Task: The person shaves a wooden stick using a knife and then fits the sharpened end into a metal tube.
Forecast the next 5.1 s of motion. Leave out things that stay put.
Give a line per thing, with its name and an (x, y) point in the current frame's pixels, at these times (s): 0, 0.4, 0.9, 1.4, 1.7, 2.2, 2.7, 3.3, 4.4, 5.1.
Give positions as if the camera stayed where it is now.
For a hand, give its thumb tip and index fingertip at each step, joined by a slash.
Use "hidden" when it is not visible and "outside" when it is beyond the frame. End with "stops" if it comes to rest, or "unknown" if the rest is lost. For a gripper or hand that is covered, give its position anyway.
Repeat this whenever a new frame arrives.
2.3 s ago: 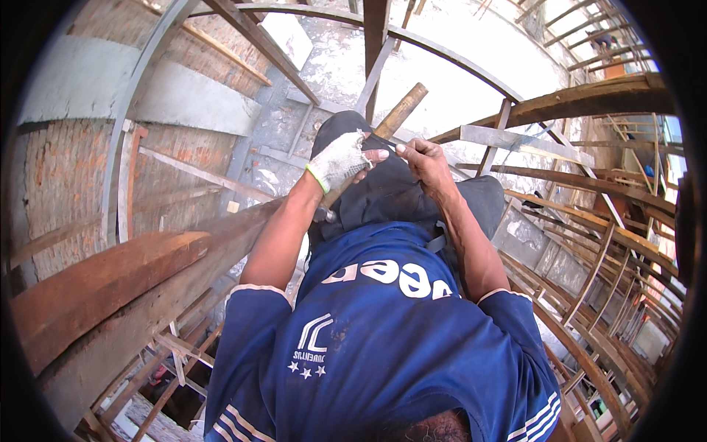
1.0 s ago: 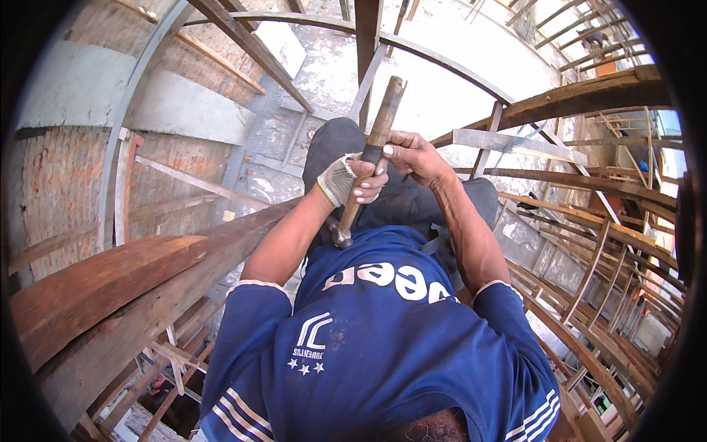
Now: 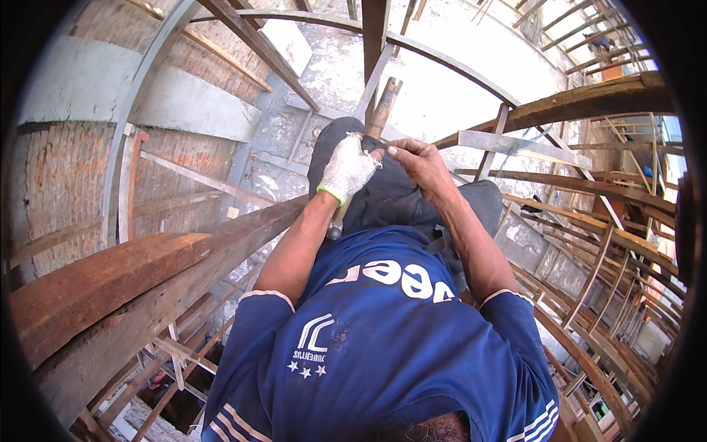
hammer with wooden handle: (365, 156) (367, 159) (367, 161) (368, 151) (369, 153) (364, 150) (372, 154) (397, 219) (372, 169) (389, 190)
black rubber strip: (374, 144) (374, 148) (372, 153) (373, 143) (378, 147) (389, 149) (388, 151) (408, 206) (382, 162) (396, 165)
left hand: (379, 153)/(354, 132) (384, 161)/(374, 143) (379, 168)/(379, 163) (383, 154)/(367, 141) (383, 154)/(368, 137) (377, 149)/(360, 130) (387, 163)/(374, 144) (406, 229)/(404, 212) (382, 150)/(378, 159) (411, 190)/(393, 178)
right hand: (389, 147)/(389, 152) (387, 149)/(387, 151) (383, 156)/(378, 150) (378, 146)/(376, 141) (387, 145)/(386, 150) (414, 165)/(418, 174) (406, 160)/(411, 165) (412, 178)/(414, 174) (398, 149)/(400, 140) (378, 135)/(383, 135)

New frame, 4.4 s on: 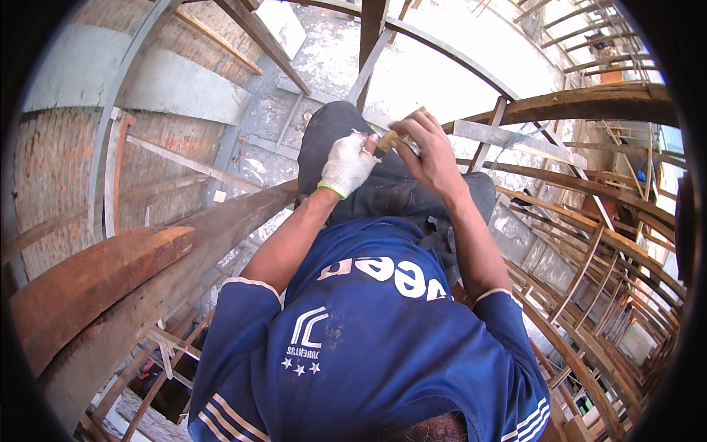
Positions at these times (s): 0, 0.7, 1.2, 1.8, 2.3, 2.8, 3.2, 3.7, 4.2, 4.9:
hammer with wooden handle: (366, 156) (383, 178) (382, 173) (373, 151) (377, 155) (394, 204) (390, 203) (392, 184) stops
black rubber strip: (379, 149) (391, 153) (387, 131) (398, 154) (387, 153) (398, 195) (403, 199) (403, 179) (407, 181) (406, 175)
left hand: (377, 137)/(372, 146) (406, 180)/(387, 166) (403, 161)/(386, 168) (385, 134)/(377, 149) (384, 139)/(378, 154) (409, 210)/(399, 199) (408, 206)/(404, 195) (406, 180)/(408, 170) (407, 182)/(412, 177) (403, 176)/(403, 173)
right hand: (396, 137)/(399, 127) (374, 121)/(379, 121) (362, 69)/(367, 72) (424, 178)/(423, 175) (405, 170)/(403, 164) (416, 191)/(415, 188) (417, 196)/(416, 189) (419, 173)/(419, 161) (420, 182)/(424, 164) (410, 183)/(426, 159)

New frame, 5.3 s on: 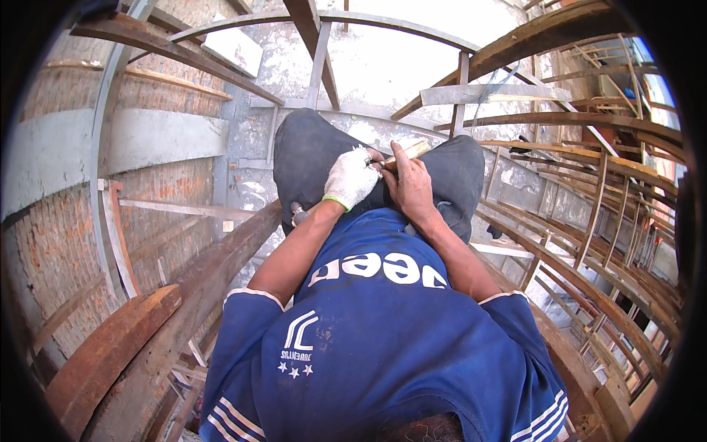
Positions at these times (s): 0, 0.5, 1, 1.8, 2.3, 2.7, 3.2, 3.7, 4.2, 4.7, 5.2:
hammer with wooden handle: (367, 175) (368, 185) (369, 186) (372, 188) (382, 185) (379, 178) (381, 177) (376, 178) (367, 191) stops
black rubber strip: (378, 166) (381, 175) (383, 176) (384, 181) hidden hidden hidden (396, 163) (377, 187) (376, 189) hidden
left hand: (378, 166)/(377, 161) (384, 171)/(383, 168) (385, 175)/(384, 171) (388, 181)/(384, 176) (399, 183)/(387, 179) (391, 185)/(381, 176) (394, 181)/(380, 176) (395, 187)/(390, 176) (380, 181)/(377, 178) (390, 184)/(379, 180) (393, 182)/(377, 182)
right hand: (381, 171)/(392, 142) (394, 171)/(403, 146) (396, 175)/(405, 146) (395, 186)/(403, 159) (397, 182)/(399, 174) (391, 182)/(395, 170) (393, 176)/(395, 170) (397, 175)/(399, 167) (391, 185)/(393, 170) stops

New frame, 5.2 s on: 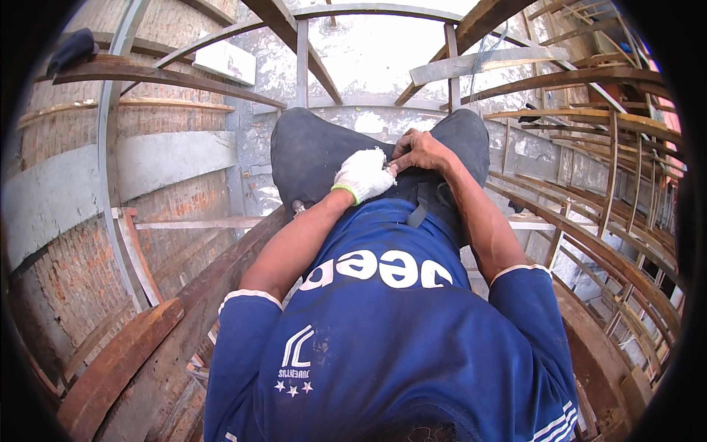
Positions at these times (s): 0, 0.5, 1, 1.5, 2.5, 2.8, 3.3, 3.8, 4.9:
hammer with wooden handle: (370, 178) (369, 179) (368, 179) (371, 178) (345, 142) (339, 132) (339, 137) (342, 136) (349, 136)
black rubber strip: hidden hidden hidden hidden (352, 131) (340, 119) (340, 127) (343, 126) (352, 127)
left hand: (395, 169)/(379, 171) (389, 172)/(379, 166) (396, 173)/(390, 165) (383, 174)/(378, 166) (348, 104)/(359, 136) (316, 103)/(347, 124) (325, 109)/(349, 129) (329, 110)/(351, 129) (338, 108)/(360, 127)
right hand: (393, 173)/(395, 158) (393, 169)/(395, 157) (401, 167)/(398, 154) (403, 180)/(394, 159) (369, 88)/(356, 74) (359, 116)/(357, 100) (352, 121)/(354, 116) (353, 130)/(352, 111) (362, 125)/(361, 117)

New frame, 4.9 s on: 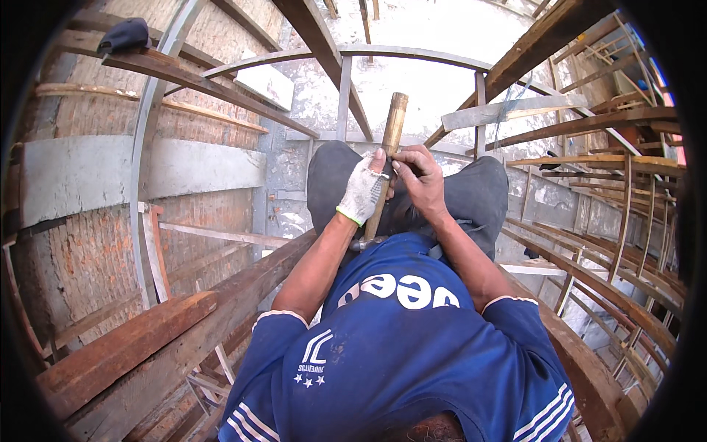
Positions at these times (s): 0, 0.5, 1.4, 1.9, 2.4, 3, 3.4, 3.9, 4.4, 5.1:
hammer with wooden handle: (383, 173) (379, 172) (363, 164) (366, 167) (370, 168) (380, 172) (382, 173) (356, 168) (376, 176) (396, 181)
black rubber strip: (387, 166) (380, 168) (363, 159) (366, 161) (373, 158) (385, 160) (386, 164) (354, 158) (381, 167) (402, 174)
left hand: (376, 147)/(393, 166) (367, 147)/(393, 167) (337, 138)/(373, 165) (336, 139)/(379, 160) (365, 146)/(376, 160) (370, 143)/(386, 171) (369, 150)/(390, 173) (359, 144)/(363, 160) (386, 164)/(382, 172) (408, 176)/(403, 181)
right hand: (396, 164)/(396, 157) (394, 160)/(387, 148) (386, 157)/(379, 142) (367, 121)/(358, 122) (374, 161)/(381, 147) (395, 157)/(401, 159) (397, 157)/(397, 164) (423, 157)/(424, 153) (466, 221)/(465, 214) (468, 220)/(469, 216)

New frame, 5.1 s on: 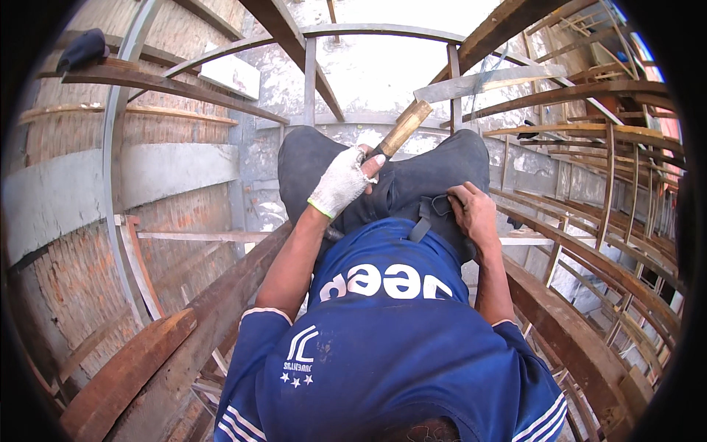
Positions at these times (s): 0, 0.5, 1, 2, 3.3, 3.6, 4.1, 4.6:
black rubber strip: (377, 156) (377, 157) (381, 160) (393, 159) (396, 161) (396, 161) (392, 162) (377, 152)
left hand: (384, 157)/(379, 163) (386, 155)/(373, 160) (376, 148)/(378, 159) (385, 159)/(383, 162) (392, 159)/(387, 164) (393, 153)/(386, 164) (393, 171)/(381, 158) (383, 159)/(371, 154)
right hand: (451, 197)/(451, 193) (445, 192)/(453, 197) (412, 162)/(405, 167) (406, 166)/(405, 165) (406, 160)/(411, 163) (406, 160)/(411, 164) (408, 165)/(410, 166) (394, 148)/(393, 154)

